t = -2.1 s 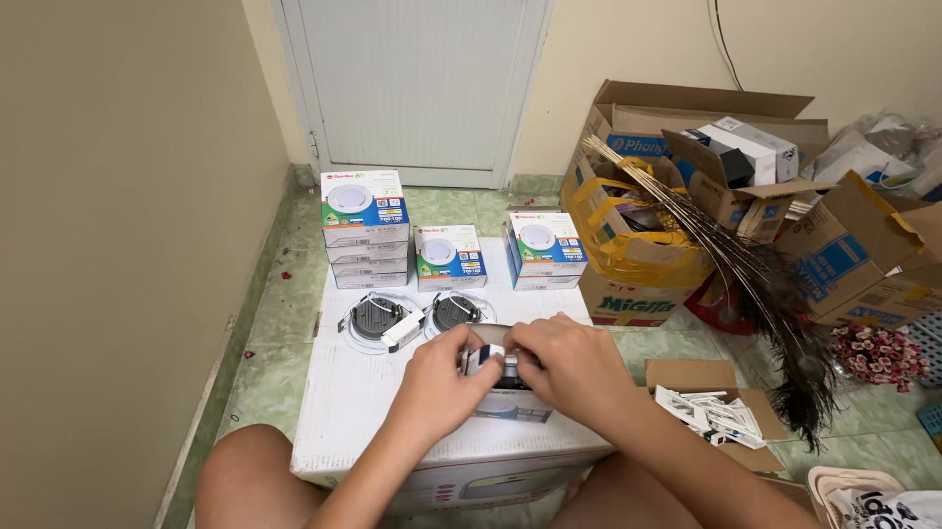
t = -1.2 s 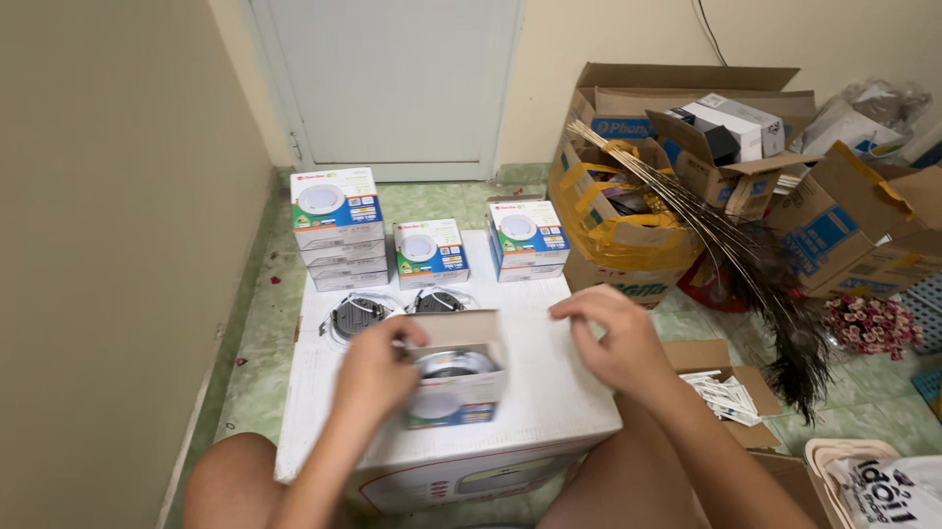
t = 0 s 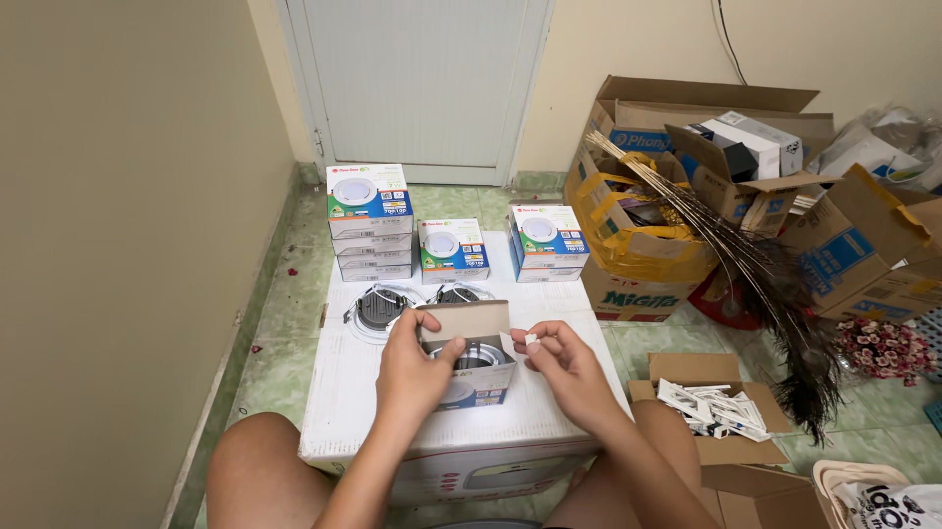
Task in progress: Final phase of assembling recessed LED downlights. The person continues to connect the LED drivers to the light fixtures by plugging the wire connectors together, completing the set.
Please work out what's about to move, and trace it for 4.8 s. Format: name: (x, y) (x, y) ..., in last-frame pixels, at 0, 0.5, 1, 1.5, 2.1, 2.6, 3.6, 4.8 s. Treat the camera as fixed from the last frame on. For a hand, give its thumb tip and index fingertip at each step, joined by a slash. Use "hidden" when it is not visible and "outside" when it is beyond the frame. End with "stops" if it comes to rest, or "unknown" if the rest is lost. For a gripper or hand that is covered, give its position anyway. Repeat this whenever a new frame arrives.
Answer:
blue and white downlight box: (471, 364) (481, 369) (500, 376) stops
small white wire connector: (531, 339) (533, 342) (507, 333) (499, 317) (511, 315) (513, 314) (516, 312) (520, 316)
left hand: (457, 351)/(435, 339) (458, 353)/(441, 337) (453, 336)/(433, 321) (486, 319)/(490, 306) (500, 326)/(505, 308) (503, 332)/(502, 304) (508, 329)/(513, 301) (523, 337)/(517, 302)
right hand: (533, 349)/(527, 339) (530, 352)/(528, 344) (500, 359)/(505, 318) (491, 346)/(501, 303) (513, 337)/(514, 307) (519, 333)/(515, 314) (533, 325)/(518, 326) (521, 339)/(531, 305)

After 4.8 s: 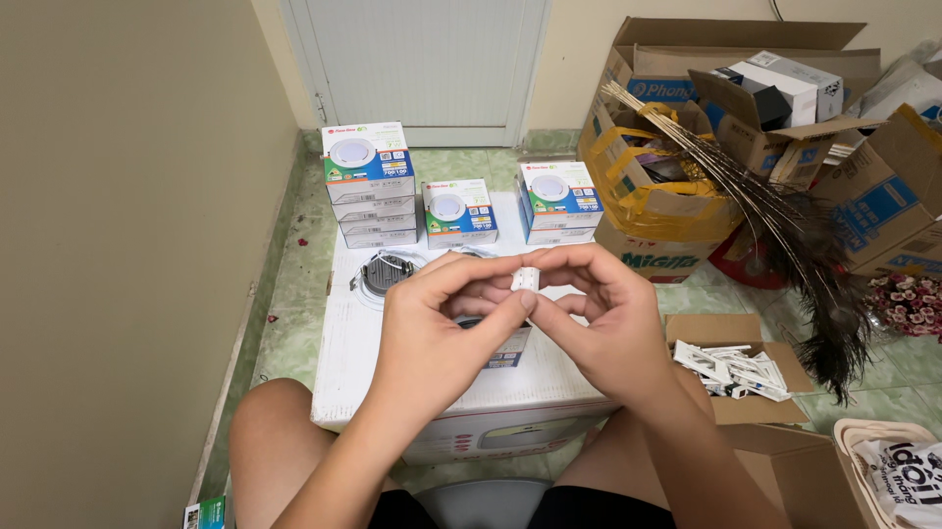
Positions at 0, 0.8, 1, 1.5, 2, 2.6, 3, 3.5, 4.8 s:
blue and white downlight box: (506, 345) (506, 345) (506, 345) (506, 345) (506, 345) (473, 319) (481, 327) (484, 332) (477, 326)
small white wire connector: (525, 279) (523, 280) (525, 282) (521, 278) (518, 282) (504, 326) hidden hidden hidden
left hand: (528, 302)/(522, 264) (527, 301)/(517, 269) (524, 301)/(520, 271) (531, 299)/(514, 272) (530, 302)/(514, 277) (456, 327)/(436, 281) (449, 322)/(455, 321) (434, 342)/(455, 314) (459, 349)/(451, 338)
right hand: (527, 304)/(538, 268) (523, 302)/(533, 266) (526, 307)/(534, 270) (518, 299)/(527, 273) (518, 298)/(523, 277) (523, 336)/(505, 317) (543, 341)/(526, 328) (528, 331)/(536, 297) (516, 344)/(517, 330)

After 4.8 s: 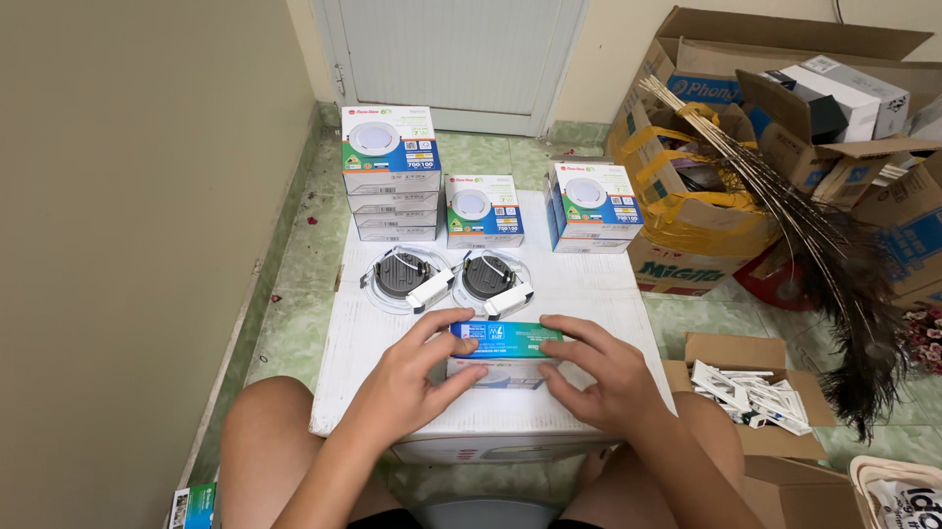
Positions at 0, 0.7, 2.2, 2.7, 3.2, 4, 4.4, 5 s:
blue and white downlight box: (505, 354) (497, 349) (481, 175) stops
round LED downlight with wired driver: (489, 278) (489, 278) (474, 268) (486, 276) (497, 291) (510, 308) (520, 309) (550, 260)
left hand: (479, 374)/(471, 359) (485, 379)/(474, 348) (496, 479)/(510, 468) unknown
right hand: (542, 371)/(545, 356) (524, 386)/(531, 348) (484, 281)/(511, 260) (527, 315)/(516, 268) (528, 307)/(525, 289) (547, 308)/(531, 294) (544, 312)/(526, 309) (588, 280)/(580, 250)

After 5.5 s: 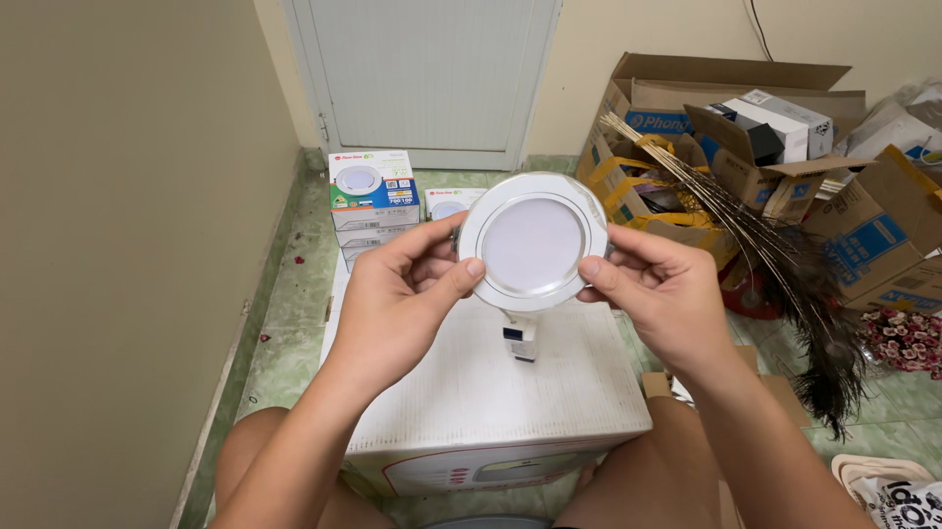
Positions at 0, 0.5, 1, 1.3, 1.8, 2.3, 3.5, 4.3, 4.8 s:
round LED downlight with wired driver: (531, 242) (538, 246) (539, 236) (547, 232) (541, 237) (534, 242) (568, 288) (562, 261) (542, 267)
left hand: (473, 270)/(465, 225) (472, 259)/(477, 230) (472, 251)/(470, 213) (471, 278)/(480, 221) (489, 258)/(487, 252) (491, 258)/(488, 275) (553, 289)/(553, 253) (492, 283)/(502, 252) (480, 299)/(476, 231)
right hand: (587, 270)/(592, 230) (592, 274)/(612, 240) (596, 259)/(603, 214) (612, 245)/(603, 220) (604, 245)/(585, 252) (599, 255)/(577, 273) (553, 301)/(546, 281) (613, 277)/(611, 249) (604, 276)/(605, 249)

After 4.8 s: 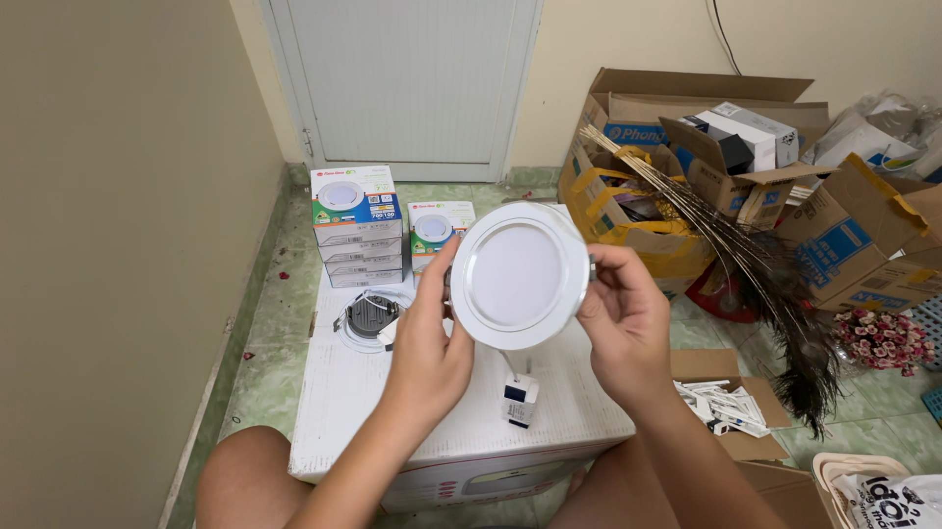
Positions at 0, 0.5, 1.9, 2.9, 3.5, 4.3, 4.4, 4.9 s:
left hand: (459, 308)/(454, 242) (468, 316)/(463, 259) (500, 315)/(481, 298) (498, 301)/(473, 276) (474, 280)/(481, 273) (488, 303)/(466, 261) (484, 306)/(465, 272) (522, 324)/(499, 293)
right hand: (578, 284)/(579, 257) (561, 292)/(563, 268) (555, 303)/(559, 310) (581, 293)/(584, 250) (607, 279)/(570, 265) (582, 302)/(582, 263) (576, 301)/(572, 275) (553, 312)/(541, 312)

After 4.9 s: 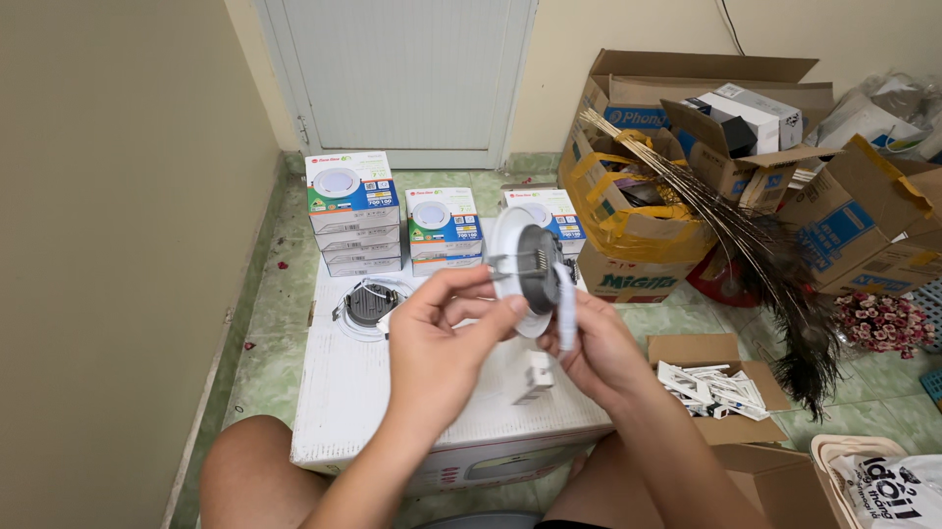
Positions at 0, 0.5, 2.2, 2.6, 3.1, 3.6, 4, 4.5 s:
round LED downlight with wired driver: (525, 270) (545, 291) (396, 311) (411, 322) (435, 340) (467, 364) stops
left hand: (520, 310)/(496, 279) (536, 330)/(518, 300) (414, 338)/(409, 334) (456, 440)/(446, 433) unknown
right hand: (552, 297)/(540, 298) (547, 321)/(550, 330) unknown

